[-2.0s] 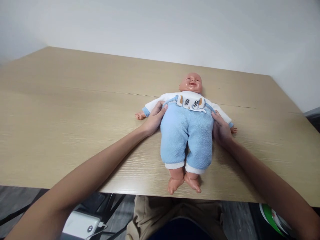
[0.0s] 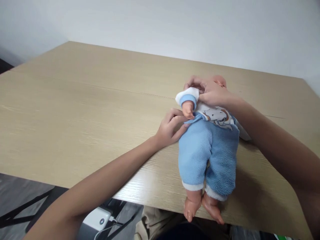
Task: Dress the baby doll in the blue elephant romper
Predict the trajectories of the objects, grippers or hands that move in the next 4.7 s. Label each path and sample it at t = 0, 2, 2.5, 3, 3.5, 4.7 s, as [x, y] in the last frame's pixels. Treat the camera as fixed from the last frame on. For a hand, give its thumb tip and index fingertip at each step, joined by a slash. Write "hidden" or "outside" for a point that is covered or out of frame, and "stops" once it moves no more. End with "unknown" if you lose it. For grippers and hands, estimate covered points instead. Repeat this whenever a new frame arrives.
baby doll in white shirt: [211, 125] [206, 125] stops
blue elephant romper: [209, 147] [203, 143] [205, 142] [205, 143] [204, 142] [202, 143]
left hand: [187, 125]/[189, 121] [200, 96]/[193, 99] [197, 96]/[191, 92] [182, 125]/[184, 119] [184, 118]/[184, 112] [249, 121]/[245, 119]
right hand: [191, 99]/[185, 92] [203, 107]/[209, 103] [205, 105]/[212, 105] [204, 111]/[214, 110] [207, 109]/[214, 109] [252, 114]/[263, 110]

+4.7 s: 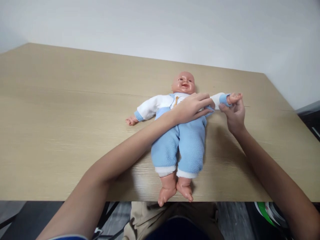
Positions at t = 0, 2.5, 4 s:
left hand: [213, 110]/[213, 110] [191, 98]/[194, 95] [205, 109]/[200, 108]
right hand: [218, 105]/[227, 101] [204, 102]/[199, 103] [204, 114]/[206, 118]

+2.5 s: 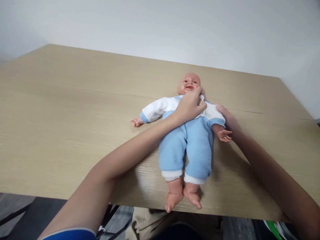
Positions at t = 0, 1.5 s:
left hand: [201, 102]/[205, 99] [217, 114]/[210, 113]
right hand: [215, 106]/[209, 107] [216, 119]/[216, 123]

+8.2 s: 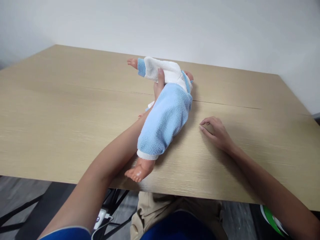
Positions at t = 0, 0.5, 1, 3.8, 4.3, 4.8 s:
baby doll in white shirt: hidden hidden [180, 109] [217, 149] [196, 209] outside
blue elephant romper: hidden hidden [179, 124] [216, 175] [216, 213] outside

